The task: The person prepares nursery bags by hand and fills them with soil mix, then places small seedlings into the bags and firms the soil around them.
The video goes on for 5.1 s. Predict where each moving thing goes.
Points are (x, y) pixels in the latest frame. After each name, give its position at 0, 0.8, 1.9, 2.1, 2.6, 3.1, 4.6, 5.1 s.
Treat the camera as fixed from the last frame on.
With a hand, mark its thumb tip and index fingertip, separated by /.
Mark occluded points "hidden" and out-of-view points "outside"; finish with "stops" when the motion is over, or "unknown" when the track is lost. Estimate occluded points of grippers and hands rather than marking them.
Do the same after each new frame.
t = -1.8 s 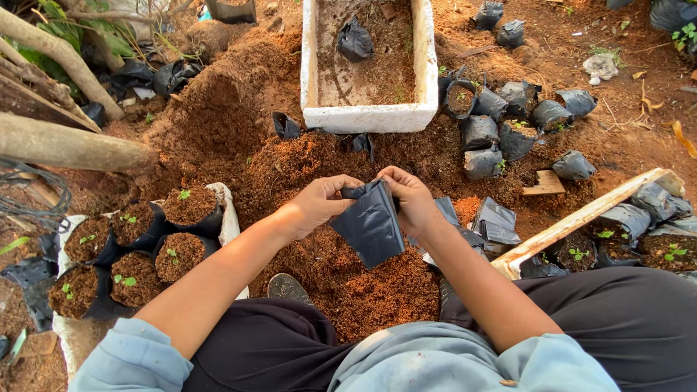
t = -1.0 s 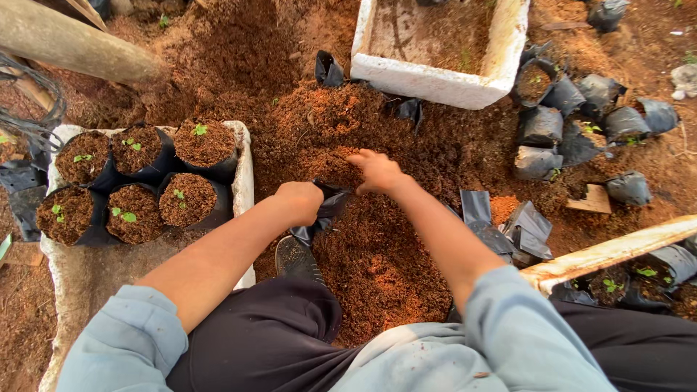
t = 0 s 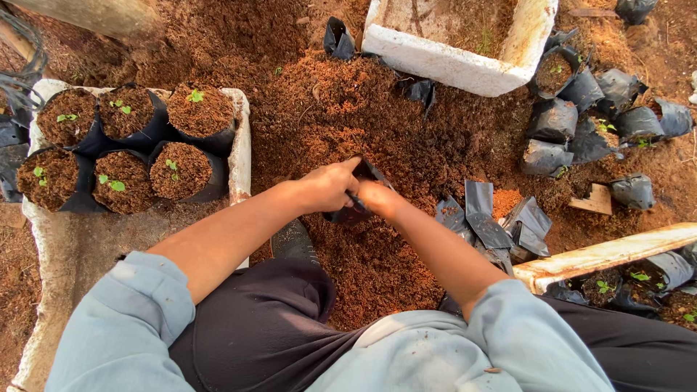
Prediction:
left hand: (346, 205)/(352, 199) (337, 216)/(342, 207) (332, 220)/(335, 213) (339, 215)/(340, 209) (340, 215)/(342, 207) (335, 225)/(339, 217) (340, 237)/(350, 209) (334, 186)/(343, 163)
right hand: (333, 200)/(332, 188) (375, 166)/(367, 144) (382, 174)/(384, 160) (394, 207)/(390, 195) (362, 187)/(356, 169) (351, 139)/(339, 108) (390, 262)/(387, 215) (368, 194)/(376, 162)

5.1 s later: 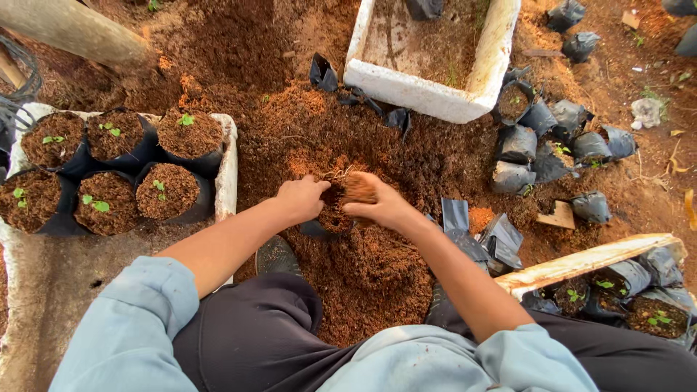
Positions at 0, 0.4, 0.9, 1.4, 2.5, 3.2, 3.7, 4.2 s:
black plastic nursery bag: (330, 207) (321, 211) (323, 203) (316, 205) (325, 214) stops
small weathered gray seedling bag: (512, 177) (512, 177) (512, 177) (512, 177) (416, 120) (400, 137) (395, 138) (392, 147)
green seedling with root ball: (527, 189) (527, 189) (527, 189) (527, 189) (441, 96) (409, 114) (401, 120) (407, 137)
thin pale root twig: (340, 174) (334, 175) (412, 136) (443, 153) stops
left hand: (319, 205)/(327, 183) (301, 207)/(317, 187) (323, 245)/(326, 228) (314, 249)/(334, 226) (395, 159)/(367, 94) (417, 187)/(388, 108) (414, 175)/(398, 110) (388, 165)/(384, 127)
right hand: (352, 211)/(358, 181) (336, 197)/(328, 182) (427, 152)/(426, 144) (386, 175)/(395, 163) (458, 132)/(465, 128) (393, 173)/(408, 142) (401, 195)/(432, 132) (403, 168)/(424, 131)

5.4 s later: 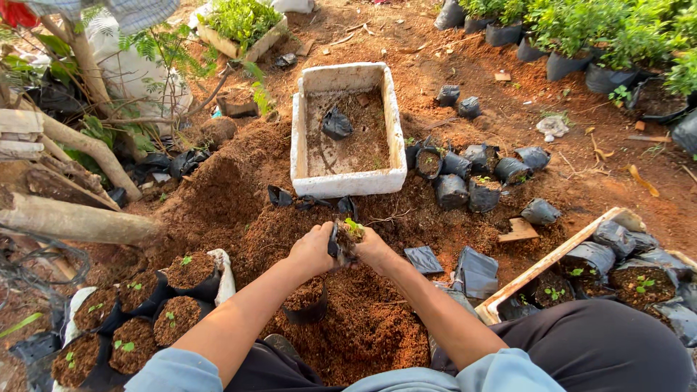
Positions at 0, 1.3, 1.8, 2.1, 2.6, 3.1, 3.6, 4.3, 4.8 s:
small weathered gray seedling bag: (337, 244) (329, 244) (341, 243) (289, 245) (227, 224) stops
green seedling with root ball: (350, 235) (381, 251) (372, 252) (372, 255) (359, 258) (312, 252) (293, 284) stops
left hand: (345, 265)/(332, 226) (325, 239)/(315, 235) (323, 246)/(323, 239) (284, 238)/(282, 232) (256, 267)/(254, 258) (314, 325)/(314, 295) (301, 310)/(296, 301) (298, 304)/(296, 291) (303, 302)/(303, 284)
right hand: (342, 250)/(336, 235) (370, 250)/(383, 253) (361, 256)/(365, 260) (363, 262)/(369, 265) (359, 269)/(364, 269) (320, 271)/(320, 263) (325, 306)/(314, 288) (327, 292)/(323, 283) (355, 341)/(362, 330)

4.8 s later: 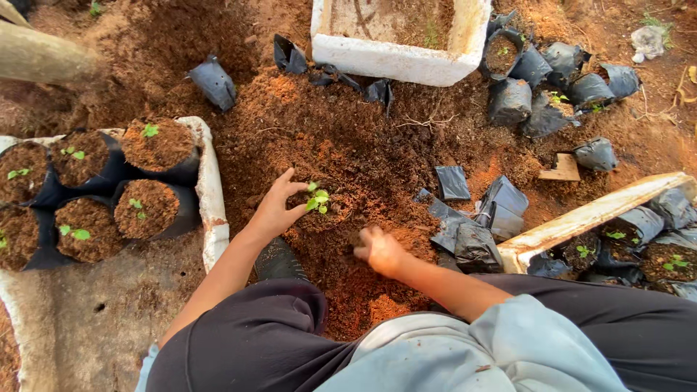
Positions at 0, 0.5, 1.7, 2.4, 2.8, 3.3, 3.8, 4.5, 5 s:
black plastic nursery bag: (314, 209) (314, 209) (321, 207) (324, 206) (325, 207) (325, 207) (326, 206) (308, 207) (77, 311)
green seedling with root ball: (317, 200) (317, 200) (317, 200) (317, 200) (317, 200) (317, 200) (325, 201) (299, 199) (33, 332)
left hand: (308, 207)/(309, 185) (318, 213)/(325, 196) (307, 215)/(305, 203) (308, 209)/(306, 189) (311, 213)/(327, 198) (307, 210)/(312, 183) (302, 209)/(291, 197) (275, 214)/(274, 226) (71, 357)/(67, 349)
right hand: (356, 251)/(364, 239) (336, 188)/(325, 162) (340, 185)/(337, 180) (373, 230)/(355, 218) (338, 183)/(321, 159) (356, 208)/(346, 199) (357, 184)/(365, 185) (346, 180)/(344, 176) (392, 184)/(396, 177)

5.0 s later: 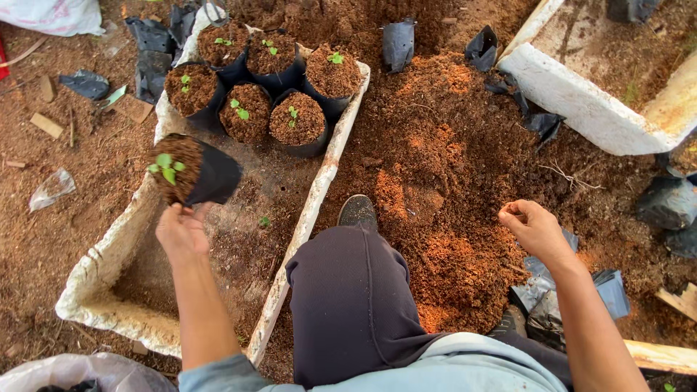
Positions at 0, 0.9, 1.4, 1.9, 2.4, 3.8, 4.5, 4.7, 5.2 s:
black plastic nursery bag: (198, 171) (228, 133) (210, 138) (191, 143) stops
black plastic nursery bag: (566, 240) (566, 240) (566, 240) (568, 245) (571, 183) (555, 240) (485, 161) (393, 175) (408, 183)
green seedling with root ball: (168, 168) (235, 110) (199, 122) (161, 136) stops
left hand: (178, 203)/(179, 195) (240, 123)/(239, 118) (656, 220)/(647, 196) (491, 235)/(482, 216) (524, 172)/(503, 151) (557, 216)/(546, 212) (436, 171)/(435, 172) (371, 176)/(370, 170) (390, 202)/(396, 195)
right hand: (501, 216)/(506, 212) (526, 286)/(554, 279) (518, 265)/(534, 263) (542, 251)/(542, 241) (589, 187)/(601, 160) (592, 189)/(573, 195) (522, 113)/(517, 116) (427, 160)/(414, 135) (445, 186)/(445, 175)

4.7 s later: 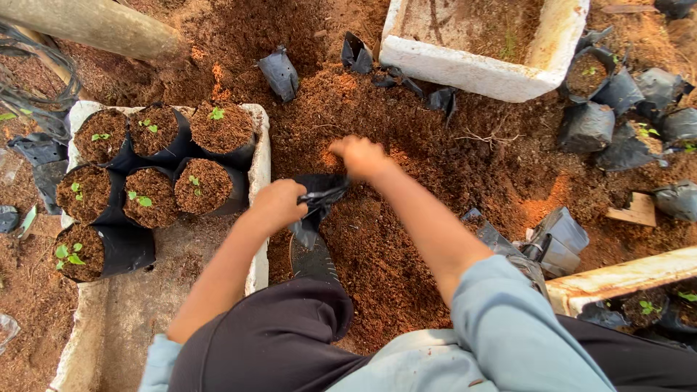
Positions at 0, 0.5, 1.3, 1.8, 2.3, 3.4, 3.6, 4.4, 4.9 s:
black plastic nursery bag: (316, 204) (335, 206) (355, 199) (359, 204) (361, 223) (365, 218) (378, 214) (360, 212) (351, 206)
left hand: (302, 209)/(300, 203) (331, 225)/(334, 216) (338, 231)/(338, 229) (344, 231)/(339, 225) (360, 217)/(370, 214) (353, 234)/(345, 219) (382, 242)/(367, 225) (342, 209)/(347, 195) (383, 245)/(370, 233)
right hand: (353, 171)/(333, 151) (376, 191)/(375, 178) (344, 118)/(337, 96) (380, 186)/(380, 167) (358, 204)/(353, 202) (364, 223)/(360, 219) (420, 211)/(411, 182) (359, 220)/(359, 223) (392, 161)/(393, 127)

